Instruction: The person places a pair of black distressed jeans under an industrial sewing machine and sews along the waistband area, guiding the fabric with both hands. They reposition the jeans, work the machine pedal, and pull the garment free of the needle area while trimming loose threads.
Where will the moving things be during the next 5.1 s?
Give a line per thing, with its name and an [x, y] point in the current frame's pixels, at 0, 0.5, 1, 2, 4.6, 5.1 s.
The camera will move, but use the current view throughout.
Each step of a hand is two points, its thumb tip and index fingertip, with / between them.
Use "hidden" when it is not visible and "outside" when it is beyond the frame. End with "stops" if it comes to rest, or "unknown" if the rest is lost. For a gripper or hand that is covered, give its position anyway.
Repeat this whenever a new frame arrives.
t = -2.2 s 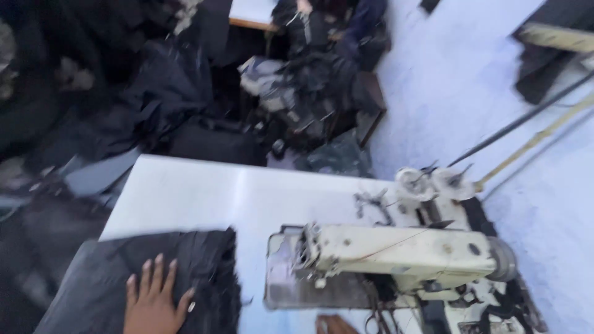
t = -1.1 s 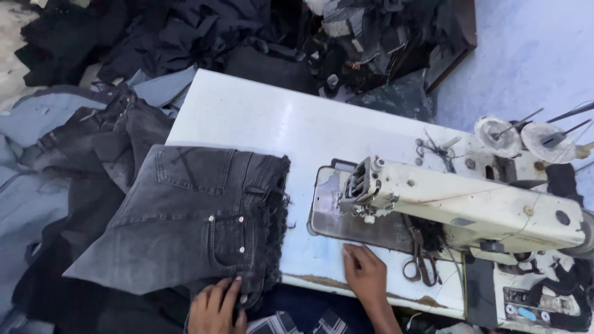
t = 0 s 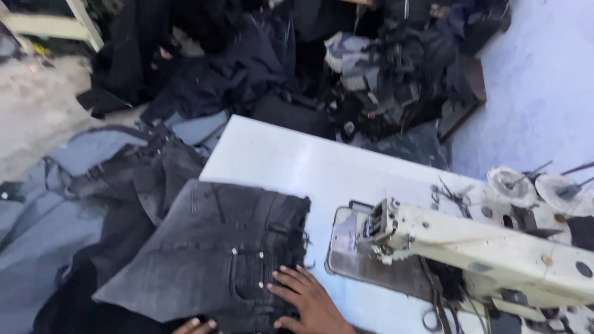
black faded jeans: [218, 255] [216, 244] [217, 248] [203, 258] [219, 240] [225, 241]

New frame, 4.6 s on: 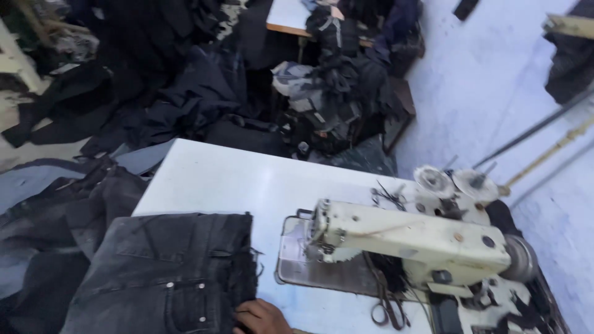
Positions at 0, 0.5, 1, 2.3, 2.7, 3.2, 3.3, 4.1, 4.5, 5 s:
black faded jeans: [167, 274] [162, 274] [123, 292] [120, 298] [142, 261] [195, 268] [192, 263] [193, 262] [176, 263] [146, 276]
right hand: [237, 329]/[239, 315] [231, 300]/[223, 290] [220, 265]/[221, 260] [217, 330]/[227, 327] unknown

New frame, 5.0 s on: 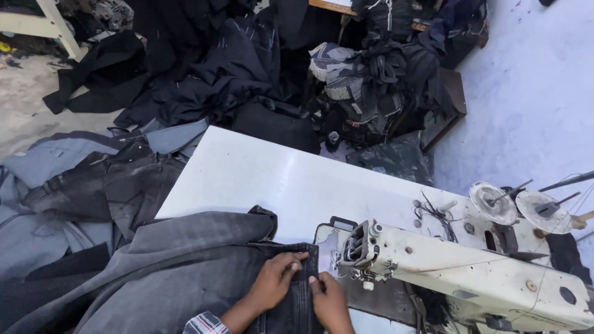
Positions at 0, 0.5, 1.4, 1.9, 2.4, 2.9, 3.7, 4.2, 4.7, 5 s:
black faded jeans: [186, 274] [202, 279] [210, 266] [222, 269] [236, 273] [256, 279] stops
black thread cone: hidden hidden hidden hidden hidden [114, 239] [299, 312] [356, 331] [311, 238] [338, 263]
left hand: [296, 268]/[299, 263] [318, 284]/[324, 268] [318, 297]/[323, 272] [229, 216]/[234, 200] [196, 226]/[203, 205] [86, 246]/[105, 232] [241, 319]/[243, 260] [350, 332]/[368, 315] [332, 268]/[323, 240] [355, 264]/[349, 255]
right hand: [309, 279]/[315, 284] [332, 290]/[339, 291] [334, 300]/[343, 302] unknown

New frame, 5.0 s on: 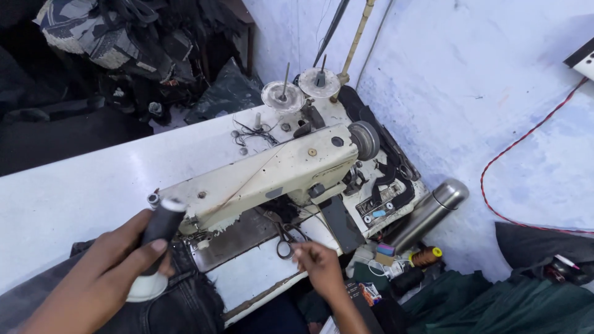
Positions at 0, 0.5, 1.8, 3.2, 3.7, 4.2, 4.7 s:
black thread cone: [156, 246] [188, 216] [145, 278] stops
metal tailor scissors: [286, 237] [286, 237] [286, 237] [284, 227] [304, 279] [302, 260] [275, 236]
left hand: [164, 238]/[167, 229] [191, 207]/[206, 201] [277, 328]/[277, 278] [191, 289]/[199, 280] [199, 278]/[208, 272] [213, 270]/[213, 267] [236, 271]/[238, 268]
right hand: [297, 251]/[294, 247] outside [267, 316]/[260, 301] [288, 235]/[291, 215] [317, 303]/[330, 288] [305, 280]/[318, 270] [251, 275]/[248, 261]

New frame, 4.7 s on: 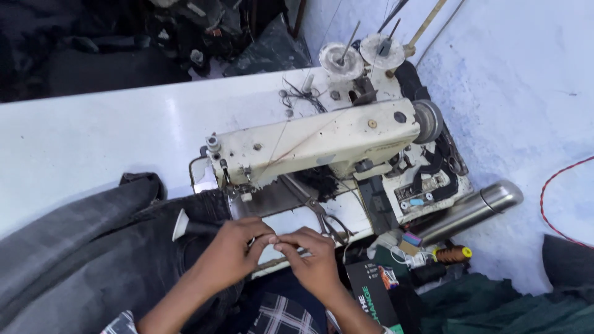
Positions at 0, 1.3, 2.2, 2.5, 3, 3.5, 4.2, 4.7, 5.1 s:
black thread cone: [197, 227] [197, 227] [197, 227] [197, 227] [197, 227] [201, 225] [294, 155] [350, 25] [339, 49]
left hand: [270, 238]/[272, 236] [262, 234]/[260, 233] [264, 231]/[265, 227] [260, 228]/[261, 228] [255, 228]/[256, 225] [261, 258]/[259, 253] [187, 202]/[186, 194] [231, 87]/[243, 74] [248, 79]/[259, 72]
right hand: [281, 246]/[281, 232] [272, 231]/[273, 228] [271, 229]/[271, 225] [269, 230]/[267, 224] [284, 213]/[285, 217] [231, 241]/[226, 219] [308, 177]/[312, 155] [354, 18]/[352, 14] [355, 34]/[351, 29]

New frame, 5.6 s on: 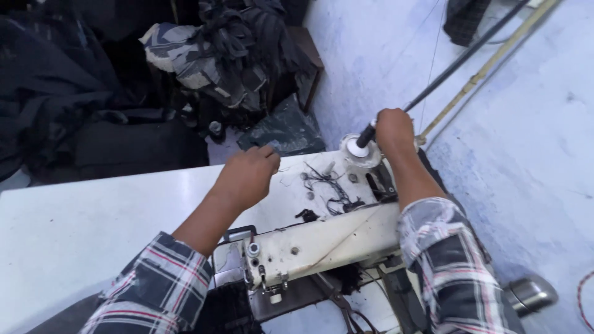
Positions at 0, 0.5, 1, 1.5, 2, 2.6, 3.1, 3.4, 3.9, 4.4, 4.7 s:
black faded jeans: [221, 314] [221, 314] outside outside outside [145, 324] [148, 325] outside outside outside outside
left hand: [269, 169]/[273, 166] [214, 279]/[213, 266] [239, 324]/[233, 291] [240, 315]/[233, 295] [241, 303]/[234, 281] [242, 295]/[235, 270] [232, 299]/[226, 293] [207, 319]/[202, 287] outside [148, 314]/[137, 291] [258, 309]/[254, 279]
right hand: [383, 122]/[381, 122] [336, 248]/[343, 246] [386, 266]/[400, 251] [465, 213]/[469, 211] [387, 276]/[407, 273] [292, 311]/[294, 303] [253, 313]/[254, 289] [273, 333]/[287, 314] outside outside outside

